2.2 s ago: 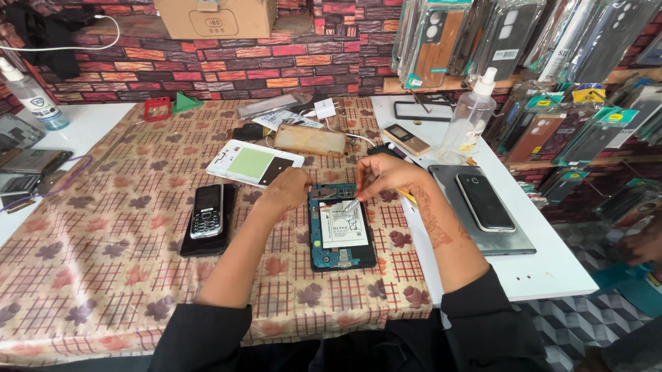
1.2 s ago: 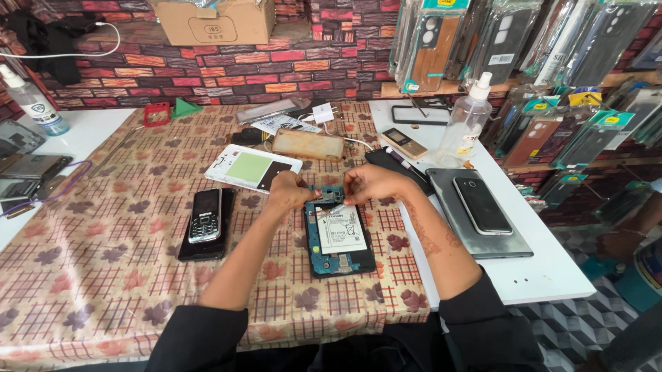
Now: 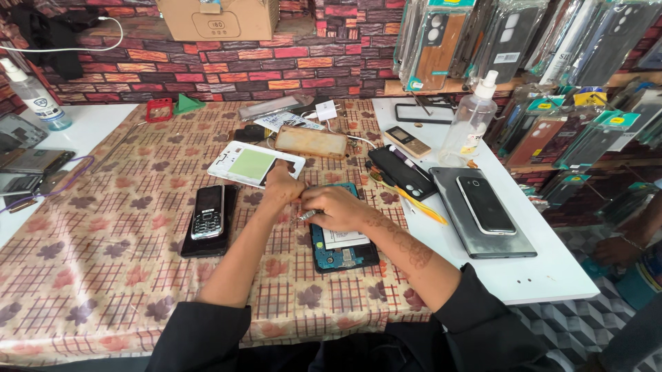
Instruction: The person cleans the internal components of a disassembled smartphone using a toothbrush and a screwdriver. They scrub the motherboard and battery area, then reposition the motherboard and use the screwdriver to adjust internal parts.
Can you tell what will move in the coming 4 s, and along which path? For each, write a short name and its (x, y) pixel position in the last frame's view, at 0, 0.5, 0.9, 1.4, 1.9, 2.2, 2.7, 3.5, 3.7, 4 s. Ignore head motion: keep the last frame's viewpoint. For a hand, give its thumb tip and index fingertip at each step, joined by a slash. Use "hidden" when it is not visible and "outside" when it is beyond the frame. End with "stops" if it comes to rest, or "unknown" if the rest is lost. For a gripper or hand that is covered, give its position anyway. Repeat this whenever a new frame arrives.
blue C-shaped motherboard: (317, 234) (314, 196) (313, 196) (313, 196) (317, 194) (320, 195) (320, 194) (316, 221) (316, 220) (315, 215)
small silver screwdriver: (309, 214) (300, 226) (296, 237) (293, 241) (296, 239) (294, 243) (293, 244) (336, 171) (340, 163) (353, 153)
left hand: (301, 184)/(289, 167) (301, 187)/(305, 180) (306, 185)/(305, 181) (306, 185)/(305, 182) (310, 185)/(308, 180) (313, 188)/(309, 181) (315, 199)/(308, 178) (321, 205)/(315, 180) (319, 199)/(311, 176) (314, 193)/(315, 175)
right hand: (309, 222)/(304, 214) (290, 237)/(309, 235) (288, 245)/(300, 241) (297, 246)/(311, 240) (296, 244)/(309, 238) (292, 248)/(309, 241) (294, 249)/(309, 240) (339, 177)/(349, 177) (336, 165)/(346, 175) (344, 153)/(355, 177)

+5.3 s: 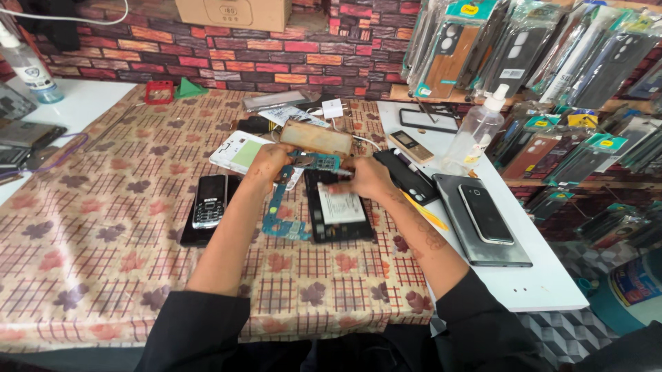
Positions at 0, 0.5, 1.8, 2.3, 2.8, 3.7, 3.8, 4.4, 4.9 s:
blue C-shaped motherboard: (279, 189) (328, 226) (338, 259) (336, 257) (332, 227) (333, 200) (333, 200) (333, 200) (337, 195)
open black phone body with white battery: (339, 206) (352, 176) stops
small silver screwdriver: (349, 164) (365, 152) (409, 205) stops
yellow toothbrush: (425, 212) (425, 212) (402, 193) (387, 152) (389, 148) (358, 162) (365, 157) (371, 152) (365, 155)
left hand: (287, 151)/(295, 150) (320, 190)/(322, 184) (322, 204)/(328, 187) (335, 245)/(326, 217) (333, 209)/(332, 183) (340, 175)/(339, 167) (339, 175)/(338, 164) (339, 174)/(341, 164) (317, 142)/(333, 152)
right hand: (330, 195)/(344, 170) (360, 152)/(370, 151) (394, 184)/(397, 178) (378, 160)/(388, 159) (386, 158)/(386, 145) (353, 168)/(354, 155) (361, 163)/(362, 151) (369, 158)/(370, 145) (363, 161)/(366, 151)

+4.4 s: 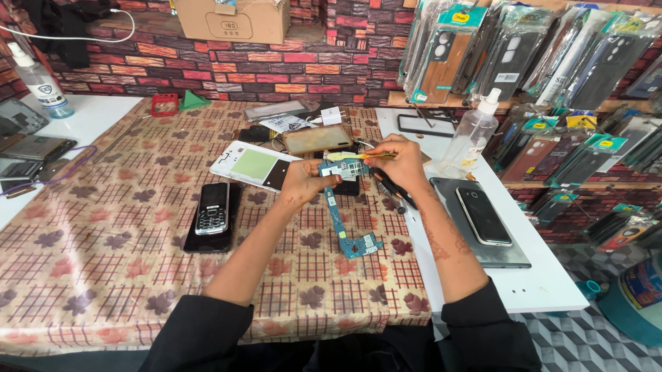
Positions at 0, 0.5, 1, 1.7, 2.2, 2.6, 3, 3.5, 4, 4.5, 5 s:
blue C-shaped motherboard: (333, 205) (337, 200) (335, 203) (332, 207) (328, 204) (327, 205) (325, 204) (322, 204) stops
yellow toothbrush: (362, 156) (356, 159) (349, 158) (346, 166) (345, 167) (345, 167) (350, 172) (360, 163) (346, 165) (362, 157) (365, 158)
left hand: (338, 180)/(339, 170) (316, 149)/(332, 158) (309, 143)/(331, 159) (309, 149)/(321, 159) (309, 161)/(319, 162) (307, 162)/(318, 162) (307, 163)/(317, 162) (307, 163)/(313, 159) (321, 173)/(317, 161) stops
right hand: (367, 163)/(367, 150) (361, 166)/(364, 156) (355, 161)/(359, 155) (352, 172)/(351, 161) (350, 174)/(350, 164) (350, 173)/(351, 164) (356, 175)/(358, 168) (365, 168)/(368, 163) (351, 173)/(353, 165) (368, 163)/(372, 156) (369, 165)/(371, 157)

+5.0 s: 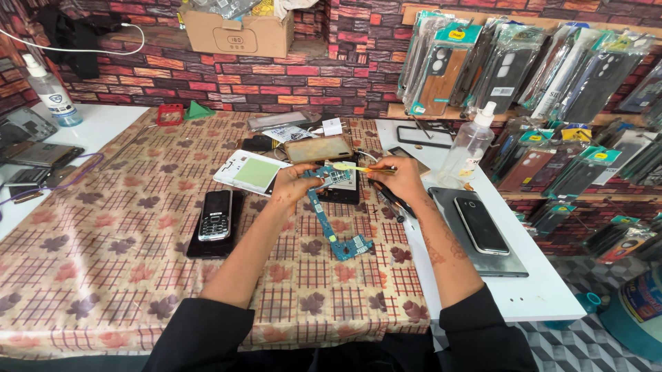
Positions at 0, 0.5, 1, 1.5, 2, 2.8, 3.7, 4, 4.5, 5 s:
blue C-shaped motherboard: (321, 213) (320, 211) (319, 211) (327, 209) (327, 209) (325, 210) (314, 246) stops
yellow toothbrush: (365, 168) (355, 173) (361, 176) (367, 171) (366, 172) (372, 171) (377, 205) (362, 214) stops
left hand: (322, 181)/(322, 169) (320, 180)/(319, 168) (323, 179)/(320, 166) (329, 179)/(328, 160) (327, 178)/(325, 172) (324, 182)/(324, 177) (328, 233)/(331, 214) stops
right hand: (370, 175)/(371, 167) (358, 180)/(362, 173) (365, 182)/(367, 174) (370, 177)/(371, 171) (369, 178)/(370, 172) (375, 176)/(375, 170) (386, 208)/(383, 201) (375, 215)/(372, 206) stops

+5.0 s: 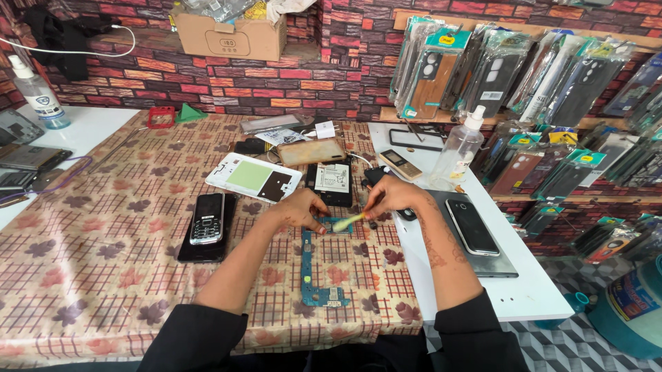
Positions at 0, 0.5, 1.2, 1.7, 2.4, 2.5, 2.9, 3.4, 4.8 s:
yellow toothbrush: (358, 217) (357, 220) (368, 217) (341, 219) (337, 222) (336, 229) (335, 225) (338, 243) (346, 263)
left hand: (321, 235)/(327, 216) (322, 235)/(326, 215) (323, 230)/(325, 214) (321, 226)/(324, 214) (323, 227)/(326, 213) (318, 234)/(326, 213) (317, 229)/(322, 207) stops
right hand: (370, 218)/(367, 212) (369, 221)/(366, 215) (381, 218)/(376, 210) (352, 219)/(349, 210) (350, 224)/(346, 214) (351, 232)/(345, 224) (346, 228)/(341, 218) (351, 237)/(345, 233) (356, 255)/(348, 251)

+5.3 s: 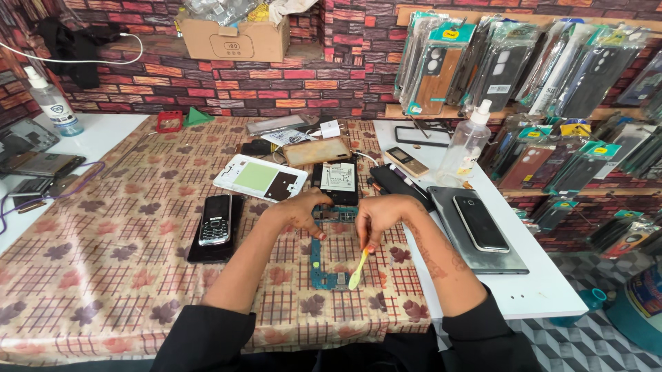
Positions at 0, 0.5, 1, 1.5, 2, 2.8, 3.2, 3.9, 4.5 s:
blue C-shaped motherboard: (316, 243) (315, 243) (315, 242) (314, 243) (314, 243) (323, 249) (337, 256) (362, 244) (360, 247)
yellow toothbrush: (362, 262) (363, 261) (363, 257) (360, 253) (344, 231) (372, 152) (374, 154) (370, 158) (383, 210)
left hand: (320, 241)/(331, 205) (319, 242)/(330, 205) (320, 242)/(331, 205) (319, 241)/(330, 206) (319, 240)/(329, 205) (327, 217)/(340, 202) (328, 200)/(337, 204) (329, 207)/(330, 200) (330, 228)/(331, 210)
right hand: (370, 253)/(359, 249) (371, 253)/(361, 248) (372, 248)/(363, 244) (370, 247)/(361, 242) (359, 228)/(352, 221) (379, 158)/(378, 161) (381, 160)/(380, 162) (377, 163)/(377, 167) (398, 211)/(394, 202)

